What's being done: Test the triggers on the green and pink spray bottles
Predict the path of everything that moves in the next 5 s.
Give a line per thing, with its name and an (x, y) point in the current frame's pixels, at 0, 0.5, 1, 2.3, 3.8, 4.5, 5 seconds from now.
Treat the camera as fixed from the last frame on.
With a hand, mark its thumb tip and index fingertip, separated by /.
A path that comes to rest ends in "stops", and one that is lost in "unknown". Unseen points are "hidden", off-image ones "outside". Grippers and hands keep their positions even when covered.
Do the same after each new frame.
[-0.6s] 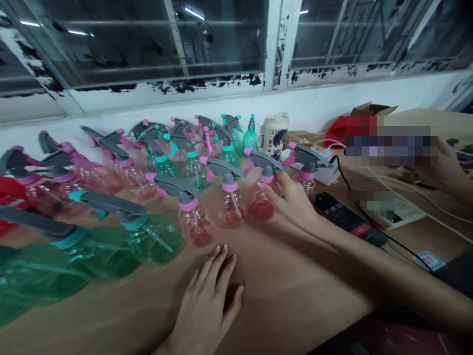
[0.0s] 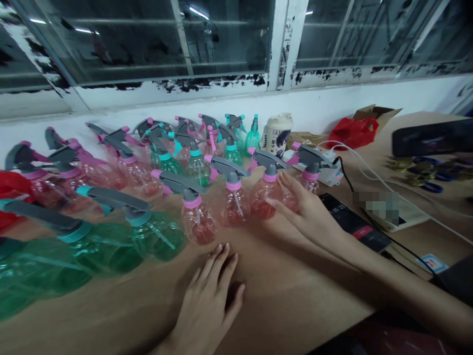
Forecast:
pink spray bottle: (308, 181) (307, 183) (314, 197) (257, 285) (268, 253) stops
left hand: (238, 285)/(237, 257) (238, 285)/(237, 257) (238, 284)/(237, 257) (266, 332)/(247, 262) (234, 305)/(232, 265) stops
right hand: (271, 201)/(276, 176) (313, 182)/(318, 171) (309, 194)/(313, 196) (227, 295)/(224, 265) (253, 240)/(245, 242) (251, 241)/(243, 245) (246, 238)/(240, 240)

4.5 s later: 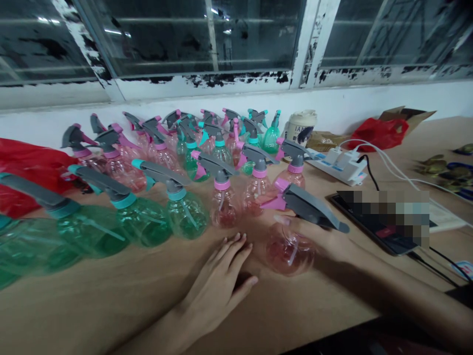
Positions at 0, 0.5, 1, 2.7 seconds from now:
right hand: (279, 219)/(270, 224) (276, 215)/(268, 218) (277, 218)/(275, 221) (283, 221)/(285, 226)

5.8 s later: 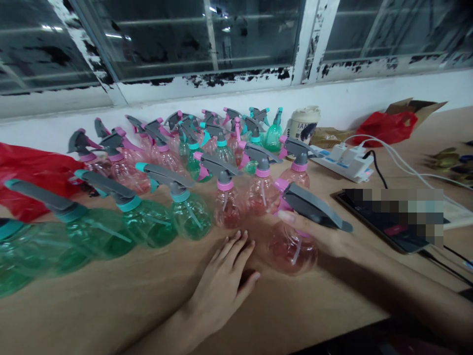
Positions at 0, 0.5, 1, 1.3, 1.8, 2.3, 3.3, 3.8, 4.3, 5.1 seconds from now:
pink spray bottle: hidden hidden (299, 231) (302, 235) (346, 203) (327, 173) (336, 175) stops
left hand: (257, 275)/(255, 244) (257, 274)/(255, 243) (256, 274)/(254, 243) (257, 274)/(254, 244) (254, 269)/(255, 242) (249, 260)/(260, 232) outside/(129, 306) outside outside outside

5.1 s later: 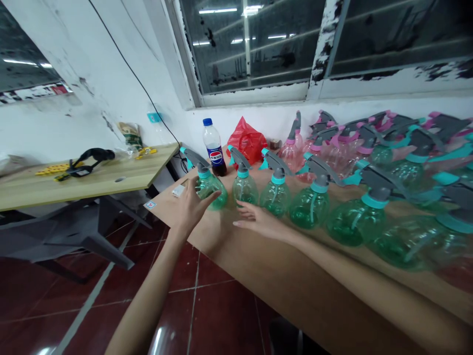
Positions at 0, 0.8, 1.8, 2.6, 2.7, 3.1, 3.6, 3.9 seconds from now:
green spray bottle: (208, 181) outside outside outside outside outside outside outside
left hand: (218, 192)/(204, 178) outside/(447, 264) (350, 227)/(323, 209) (446, 321)/(437, 286) (455, 330)/(447, 293) outside outside outside
right hand: (234, 224)/(234, 200) outside/(472, 225) outside outside outside outside outside outside

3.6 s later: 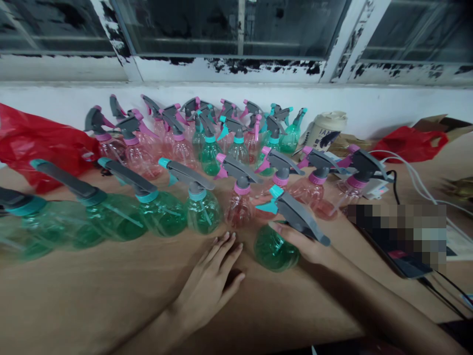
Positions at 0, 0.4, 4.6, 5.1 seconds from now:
right hand: (271, 226)/(259, 206) (272, 224)/(266, 217) unknown

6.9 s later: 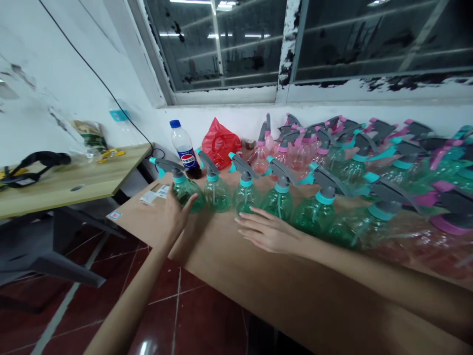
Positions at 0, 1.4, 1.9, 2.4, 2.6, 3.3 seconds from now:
right hand: (250, 237)/(241, 233) (257, 225)/(246, 217) (328, 259)/(309, 253) outside outside outside

